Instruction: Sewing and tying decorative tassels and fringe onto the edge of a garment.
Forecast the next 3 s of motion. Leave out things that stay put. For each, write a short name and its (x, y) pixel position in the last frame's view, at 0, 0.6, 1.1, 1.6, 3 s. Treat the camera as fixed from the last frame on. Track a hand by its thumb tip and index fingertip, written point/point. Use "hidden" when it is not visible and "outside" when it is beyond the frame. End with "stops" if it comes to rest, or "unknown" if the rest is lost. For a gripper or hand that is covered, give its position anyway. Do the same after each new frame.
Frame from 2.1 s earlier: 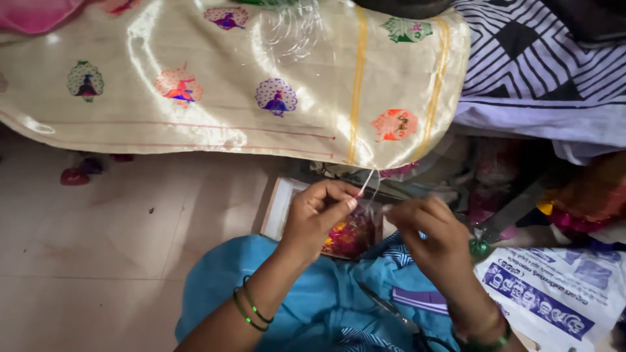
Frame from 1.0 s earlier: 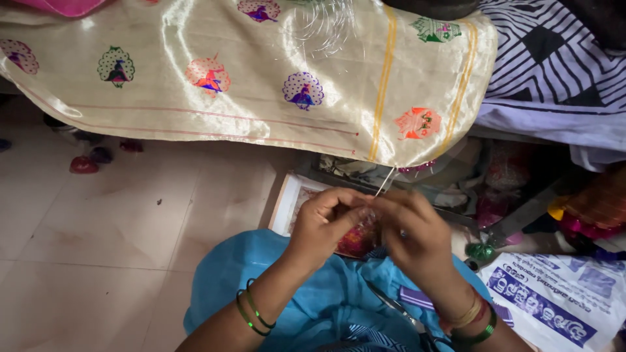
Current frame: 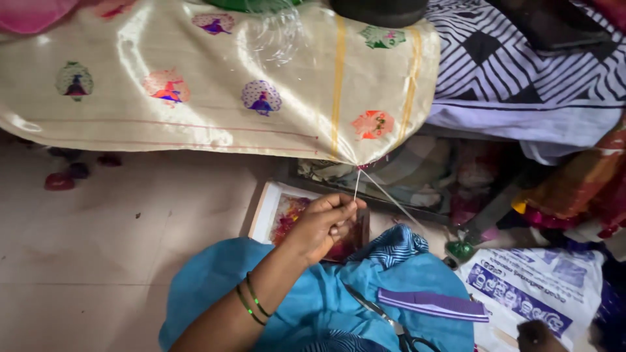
needle with white thread: (391, 199) (388, 225) (379, 213) (386, 236) (352, 218)
left hand: (352, 204)/(359, 205) (343, 173)/(345, 176) (331, 173)/(333, 174) (357, 181)/(357, 175) (340, 207)/(356, 213)
right hand: (535, 339)/(541, 333) (541, 301)/(533, 305) (429, 207)/(424, 199) (411, 220)/(427, 184) (369, 260)/(370, 248)

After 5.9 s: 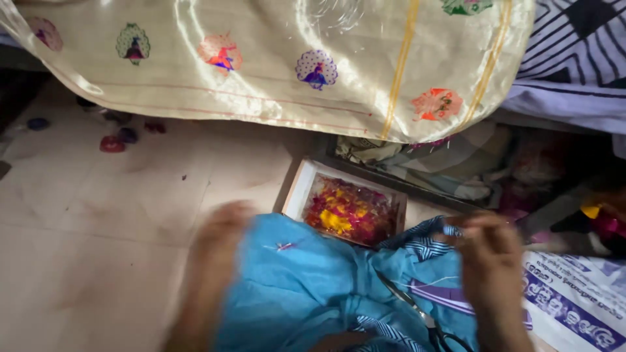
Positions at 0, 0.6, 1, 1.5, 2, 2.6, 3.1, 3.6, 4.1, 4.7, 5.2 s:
cream satin saree with peacock motifs: (279, 59) (279, 59) (279, 59) (279, 59) (279, 59) (279, 59) (279, 59) (279, 59) (256, 68) stops
needle with white thread: (445, 244) (386, 254) (386, 255) (391, 255) (420, 245) (404, 232) (400, 234) (491, 207) (412, 176) (394, 181) (383, 183)
small magenta bead tassel: hidden (388, 260) (388, 259) (388, 254) (430, 237) hidden hidden (362, 200) hidden hidden hidden
left hand: (224, 213)/(230, 203) (374, 253)/(378, 240) (376, 255)/(379, 244) (374, 262)/(378, 242) (284, 217)/(289, 217) (399, 231)/(407, 224) (396, 233)/(397, 240) (364, 193)/(364, 201) (384, 169)/(381, 172) (386, 175)/(386, 178) (388, 174)/(385, 185)
right hand: (479, 230)/(481, 231) (402, 267)/(399, 261) (402, 270)/(399, 263) (394, 266)/(393, 258) (439, 241)/(429, 227) (404, 242)/(405, 225) (410, 234)/(406, 227) outside (402, 175)/(401, 169) (395, 181)/(395, 168) (424, 192)/(425, 186)

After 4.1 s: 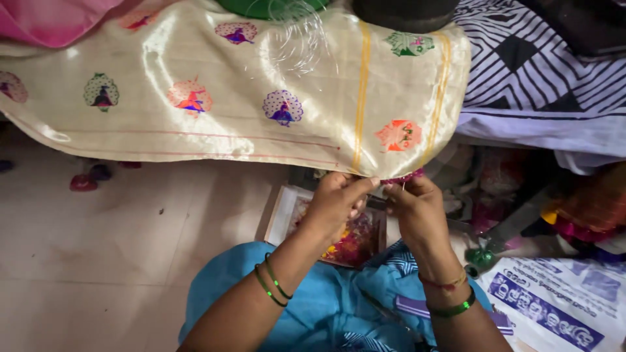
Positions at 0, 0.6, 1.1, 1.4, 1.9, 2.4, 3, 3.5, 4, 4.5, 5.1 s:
needle with white thread: (401, 188) (385, 194) (374, 196) (372, 201) (400, 202) (416, 211) (419, 213) (401, 204) (381, 191) stops
small magenta bead tassel: hidden hidden hidden hidden hidden (369, 179) (371, 177) (367, 179) (365, 202) stops
left hand: (374, 182)/(372, 185) (376, 188)/(377, 191) (378, 187)/(376, 198) (376, 189)/(379, 190) (364, 196)/(366, 185) (365, 184)/(371, 187) (368, 183)/(373, 188) (363, 189)/(363, 186) (360, 210)/(356, 210) stops
right hand: (391, 187)/(390, 181) (386, 193)/(385, 181) (414, 204)/(414, 199) (385, 197)/(385, 191) (459, 280)/(459, 279) (523, 305)/(528, 310) (564, 318)/(569, 322) (466, 247)/(464, 235) (397, 206)/(388, 193) (393, 206)/(387, 195) (391, 207)/(381, 195)

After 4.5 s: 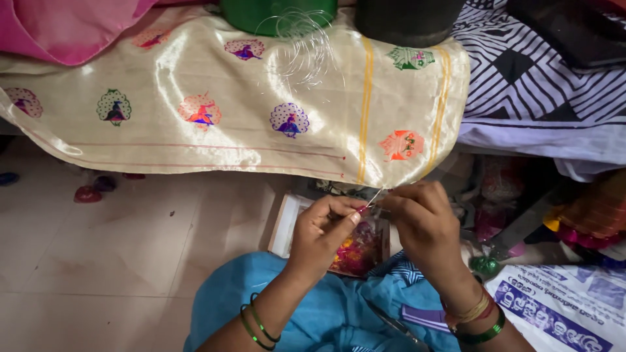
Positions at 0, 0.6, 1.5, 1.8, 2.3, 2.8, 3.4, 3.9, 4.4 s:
needle with white thread: (376, 198) (374, 199) (359, 223) (388, 247) (372, 251) (362, 232) (371, 223) (372, 252) (383, 262)
small magenta bead tassel: (362, 210) (362, 212) (359, 210) (361, 213) (363, 191) (370, 195) (361, 197) stops
left hand: (356, 216)/(351, 216) (354, 218)/(351, 218) (352, 215)/(350, 214) (351, 213)/(349, 215) (357, 211)/(355, 211) (352, 214)/(355, 210) (354, 204)/(350, 204) (353, 203)/(351, 203) (360, 209)/(357, 211)
right hand: (389, 212)/(383, 201) (387, 212)/(377, 201) (377, 257)/(367, 245) (502, 299)/(499, 291) (490, 293)/(490, 286) (372, 210)/(367, 207) (386, 238)/(388, 236) (388, 242)/(386, 240) (418, 248)/(427, 232)

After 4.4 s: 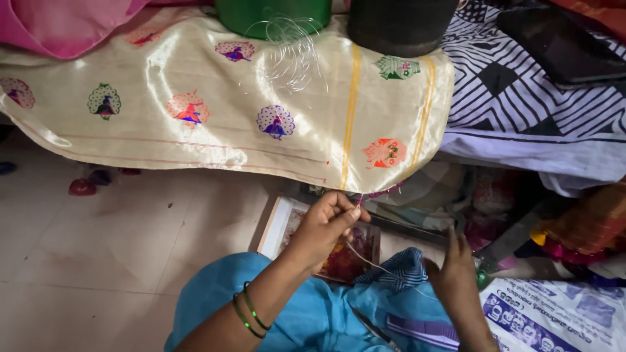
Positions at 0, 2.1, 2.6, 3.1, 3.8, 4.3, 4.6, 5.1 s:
needle with white thread: (377, 264) hidden (394, 216) (377, 219) (371, 237) (360, 235) (360, 234) (368, 238)
left hand: (356, 211)/(352, 212) (354, 196)/(342, 196) (341, 241)/(339, 234) (335, 341)/(336, 340) outside outside/(332, 351) (329, 348)/(325, 342) (358, 270)/(353, 242)

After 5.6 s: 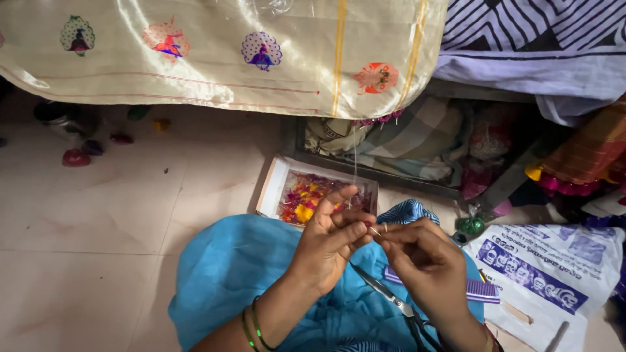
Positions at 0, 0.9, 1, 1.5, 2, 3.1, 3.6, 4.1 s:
cream satin saree with peacock motifs: (227, 51) (227, 51) (227, 51) (227, 51) (227, 51) (229, 30) (225, 26) (220, 26)
needle with white thread: (356, 200) (345, 184) (348, 182) (353, 204) (350, 203) (361, 150) (351, 146) (349, 148)
small magenta bead tassel: (370, 228) (376, 235) (376, 240) (369, 236) (366, 235) hidden hidden hidden
left hand: (360, 227)/(352, 191) (363, 229)/(364, 197) (358, 223)/(362, 189) (352, 223)/(359, 183) (352, 220)/(356, 181) (341, 126)/(342, 126) (345, 131)/(349, 135) (346, 133)/(347, 137)
right hand: (385, 246)/(383, 235) (386, 249)/(385, 241) (385, 251)/(384, 244) (382, 253)/(384, 246) (381, 251)/(382, 243) (390, 154)/(386, 149) (363, 141)/(355, 138) (357, 143)/(353, 139)

